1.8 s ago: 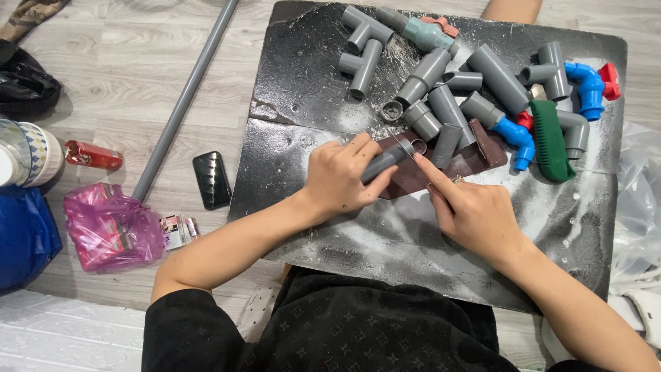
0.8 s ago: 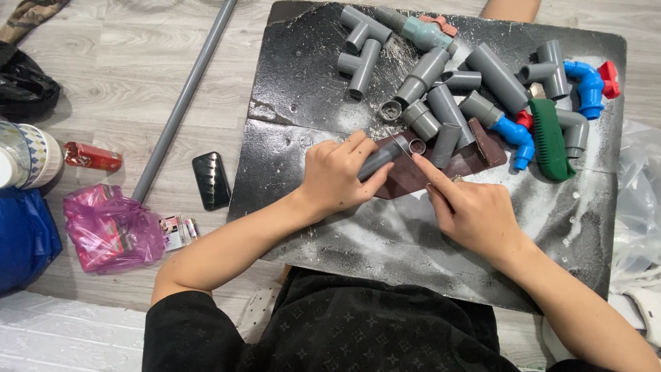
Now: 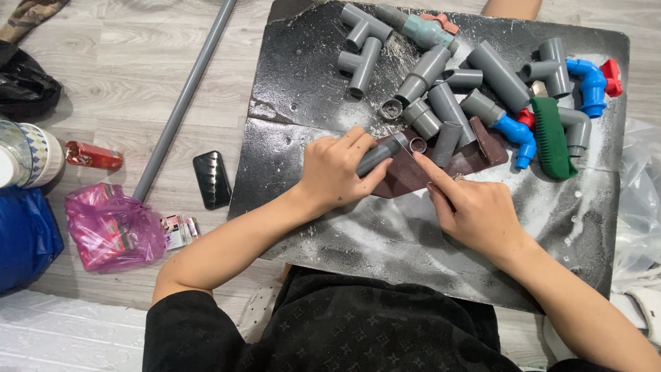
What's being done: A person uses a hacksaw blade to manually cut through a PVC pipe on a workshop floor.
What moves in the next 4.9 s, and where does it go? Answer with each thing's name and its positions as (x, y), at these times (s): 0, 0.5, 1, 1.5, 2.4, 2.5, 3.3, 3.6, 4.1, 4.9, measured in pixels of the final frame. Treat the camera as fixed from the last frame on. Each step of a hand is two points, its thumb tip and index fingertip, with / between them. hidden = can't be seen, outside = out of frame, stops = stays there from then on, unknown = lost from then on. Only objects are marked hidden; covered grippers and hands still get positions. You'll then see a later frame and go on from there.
short gray PVC pipe: (379, 154) (381, 158) (379, 157) (378, 157) (385, 163) (383, 161) (380, 159) (386, 164) stops
left hand: (387, 158)/(371, 147) (388, 163)/(373, 153) (387, 163)/(370, 151) (385, 162)/(370, 152) (391, 168)/(377, 156) (390, 165)/(374, 154) (389, 164)/(374, 153) (392, 169)/(376, 159) stops
right hand: (435, 184)/(413, 152) (435, 185)/(413, 153) (435, 184)/(414, 152) (434, 184)/(413, 152) (433, 186)/(415, 158) (434, 184)/(415, 158) (433, 184)/(420, 167) (430, 188)/(419, 171) (428, 188)/(422, 178) (428, 187)/(421, 177)

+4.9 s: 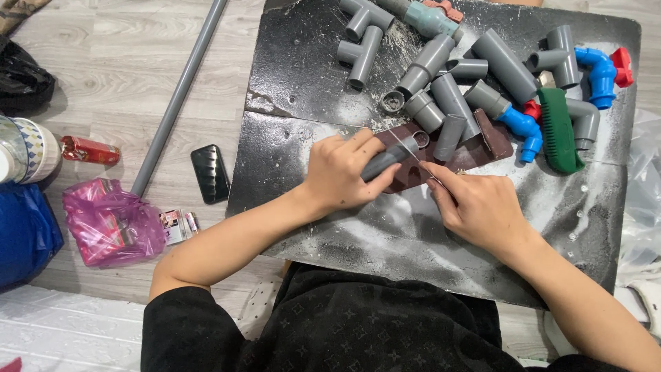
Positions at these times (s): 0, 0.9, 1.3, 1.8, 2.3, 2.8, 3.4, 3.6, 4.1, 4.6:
short gray PVC pipe: (387, 158) (386, 156) (384, 155) (387, 156) (383, 150) (377, 144) (391, 162) (384, 154) stops
left hand: (393, 162)/(378, 152) (393, 161)/(378, 150) (395, 162)/(377, 149) (395, 161)/(379, 150) (390, 155)/(374, 144) (388, 152)/(371, 140) (400, 168)/(382, 156) (393, 160)/(376, 148) (393, 162)/(375, 152) (394, 163)/(376, 153)

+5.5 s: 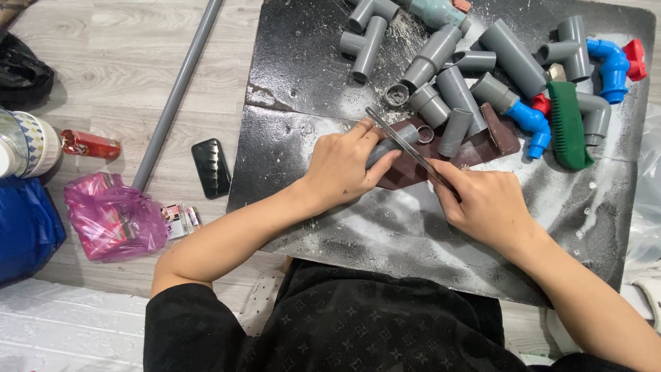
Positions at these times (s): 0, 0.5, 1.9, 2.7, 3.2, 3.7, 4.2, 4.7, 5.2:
left hand: (396, 154)/(380, 137) (399, 161)/(374, 152) (393, 156)/(377, 142) (394, 154)/(379, 141) (392, 157)/(378, 145) (394, 159)/(380, 146) (398, 166)/(381, 153) (396, 155)/(381, 149) (387, 146)/(375, 138)

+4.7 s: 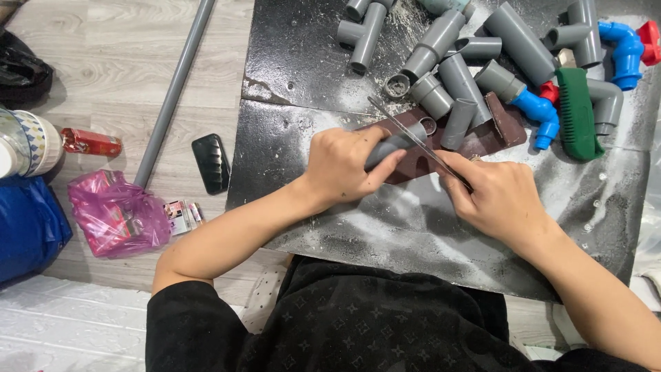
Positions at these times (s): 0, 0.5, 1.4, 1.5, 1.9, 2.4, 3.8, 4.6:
short gray PVC pipe: (393, 146) (384, 135) (392, 151) (394, 150) (392, 147) (392, 148) (385, 134) (384, 134)
left hand: (398, 147)/(383, 141) (389, 138)/(376, 129) (398, 151)/(383, 144) (401, 150)/(383, 144) (401, 147)/(381, 146) (398, 153)/(381, 139) (391, 139)/(376, 125) (389, 138)/(374, 125)

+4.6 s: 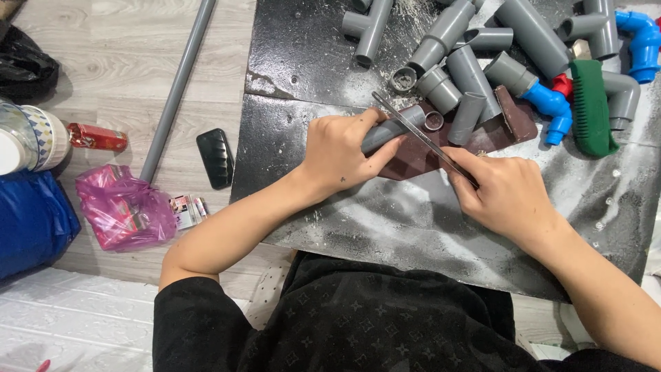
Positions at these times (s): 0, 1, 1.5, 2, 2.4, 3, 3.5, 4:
short gray PVC pipe: (389, 130) (391, 131) (387, 124) (401, 144) (402, 145) (393, 134) (392, 132) (387, 126)
left hand: (395, 135)/(379, 121) (397, 137)/(380, 123) (394, 129)/(377, 115) (407, 148)/(391, 133) (410, 148)/(389, 143) (401, 136)/(385, 126) (399, 135)/(384, 124) (394, 129)/(379, 115)

